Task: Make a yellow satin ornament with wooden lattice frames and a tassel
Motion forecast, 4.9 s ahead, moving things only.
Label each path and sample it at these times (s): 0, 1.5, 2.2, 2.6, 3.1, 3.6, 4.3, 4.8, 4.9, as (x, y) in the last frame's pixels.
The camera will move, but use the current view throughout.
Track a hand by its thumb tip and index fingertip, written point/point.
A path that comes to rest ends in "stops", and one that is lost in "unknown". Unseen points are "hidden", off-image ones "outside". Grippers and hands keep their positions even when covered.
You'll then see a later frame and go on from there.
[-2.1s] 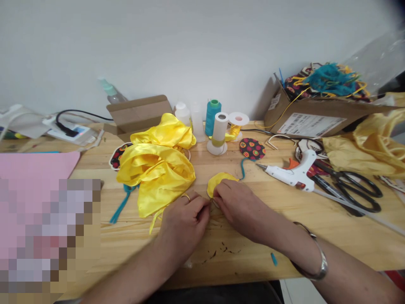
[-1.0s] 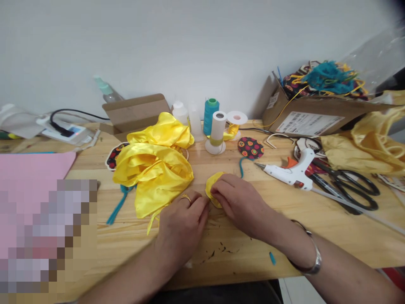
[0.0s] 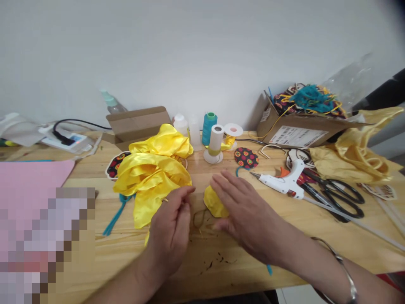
left hand: (187, 202)/(194, 189) (207, 210)/(211, 207) (207, 206)/(205, 196) (201, 215)/(212, 204) (191, 209)/(202, 190) (183, 213)/(187, 192) (197, 197)/(197, 182) (208, 190)/(213, 195) (213, 188)/(218, 194)
right hand: (214, 221)/(210, 188) (223, 244)/(219, 187) (213, 248)/(207, 190) (223, 244)/(217, 189) (221, 222)/(215, 175) (227, 215)/(213, 175) (220, 223)/(212, 177) (223, 200)/(215, 174) (222, 189)/(215, 175)

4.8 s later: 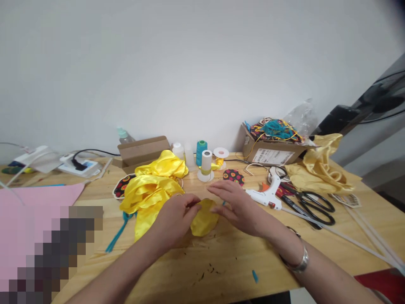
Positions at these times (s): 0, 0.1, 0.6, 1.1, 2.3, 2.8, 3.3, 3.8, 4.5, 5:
round yellow satin ornament with teal tassel: (204, 218) (205, 218) (207, 178) (196, 194) (207, 204) (190, 191) (182, 187) (187, 191) (193, 192) (192, 191)
dark fabric circle with red and orange pattern: (234, 177) (234, 177) (234, 177) (234, 177) (234, 177) (218, 188) (215, 193) (222, 184) (227, 196) (214, 182)
left hand: (200, 204)/(205, 209) (203, 202)/(208, 207) (181, 189)/(177, 177) (192, 191)/(195, 183) (204, 203)/(208, 201) (185, 190)/(187, 186) (177, 187)/(176, 183) (180, 188)/(181, 182) (188, 191)/(192, 186) (186, 190)/(189, 183)
right hand: (211, 212)/(205, 190) (210, 203)/(205, 191) (218, 172)/(218, 179) (206, 189)/(210, 194) (213, 185)/(213, 192) (219, 192)/(221, 194) (214, 197)/(219, 195) (226, 180)/(221, 181) (231, 174)/(228, 183) (240, 169)/(215, 174)

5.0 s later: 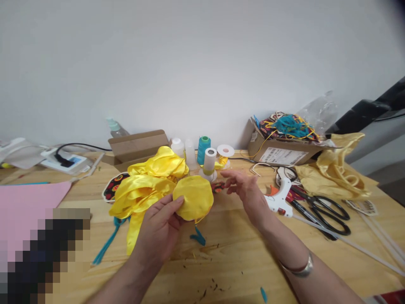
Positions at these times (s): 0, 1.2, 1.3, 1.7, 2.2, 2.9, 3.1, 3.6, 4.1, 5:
round yellow satin ornament with teal tassel: (193, 198) (194, 202) (200, 203) (202, 222) (204, 226) (204, 228) (204, 228) (203, 227) (207, 219) (211, 203)
dark fabric circle with red and orange pattern: (219, 187) (239, 157) stops
left hand: (186, 196)/(190, 188) (189, 199)/(192, 194) (192, 202)/(196, 195) (196, 204)/(203, 203) (201, 208)/(204, 209) (202, 207)/(203, 212) (202, 207)/(202, 213) (202, 204)/(202, 211) (192, 200)/(203, 204) (210, 213)/(210, 218)
right hand: (251, 173)/(221, 177) (252, 172)/(243, 164) (236, 173)/(231, 176) (204, 204)/(209, 212) (204, 206)/(205, 212) (207, 202)/(212, 215) (204, 203)/(207, 214) (207, 196)/(211, 216) (210, 196)/(213, 207) (216, 186)/(215, 196)

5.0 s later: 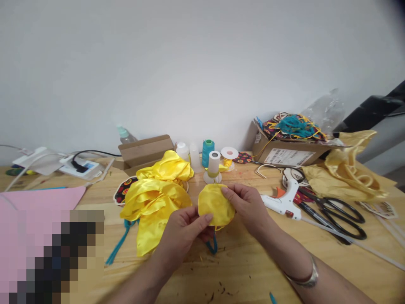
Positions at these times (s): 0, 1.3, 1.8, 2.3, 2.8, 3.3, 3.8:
round yellow satin ornament with teal tassel: (216, 205) (213, 212) (210, 212) (210, 213) (208, 207) (201, 189) (197, 183)
left hand: (215, 215)/(215, 220) (210, 213)/(214, 205) (209, 211)/(212, 202) (210, 211)/(209, 196) (209, 210)/(211, 205) (204, 194)/(205, 184) (201, 193)/(202, 183)
right hand: (220, 188)/(220, 198) (216, 194)/(219, 206) (214, 197)/(214, 204) (213, 198)/(214, 204) (218, 189)/(215, 197) (213, 186)/(215, 196) (222, 185)/(223, 187)

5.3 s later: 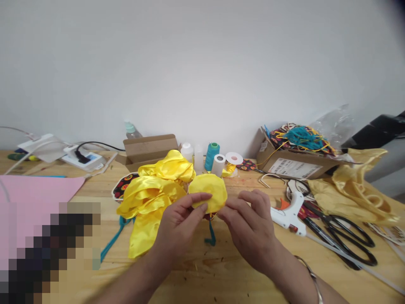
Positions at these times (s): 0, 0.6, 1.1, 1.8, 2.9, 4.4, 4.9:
round yellow satin ornament with teal tassel: (208, 193) (202, 189) (206, 191) (210, 201) (216, 227) (222, 236) (223, 220)
left hand: (209, 205)/(210, 197) (204, 198)/(203, 191) (209, 203)/(209, 195) (206, 197)/(207, 189) (214, 206)/(216, 208) (213, 219)/(222, 222) (187, 187)/(186, 192)
right hand: (227, 213)/(220, 216) (227, 240)/(225, 249) (233, 200)/(234, 191) (220, 203)/(217, 204) (220, 204)/(219, 213) (216, 207)/(217, 218) (226, 195)/(226, 203)

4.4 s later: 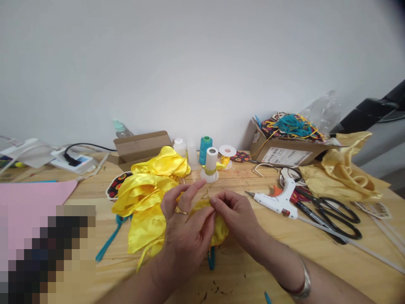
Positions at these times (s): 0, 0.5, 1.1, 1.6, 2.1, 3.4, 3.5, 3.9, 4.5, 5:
round yellow satin ornament with teal tassel: (216, 224) (217, 209) (221, 213) (222, 214) (222, 205) (212, 215) (216, 207) (209, 194) (207, 195) (208, 208)
left hand: (207, 209)/(215, 211) (179, 181)/(179, 185) (217, 200)/(221, 203) (215, 199)/(221, 202) (185, 223)/(185, 214) (209, 196)/(216, 203) (213, 198)/(218, 204) (208, 196)/(209, 201) (204, 192)/(207, 195) (201, 190)/(208, 195)
right hand: (209, 197)/(212, 208) (218, 185)/(219, 193) (216, 190)/(217, 199) (215, 191)/(217, 202) (224, 182)/(222, 190) (213, 192)/(218, 201) (217, 187)/(220, 196) (213, 191)/(212, 194) (211, 196)/(209, 195) (211, 192)/(214, 197)

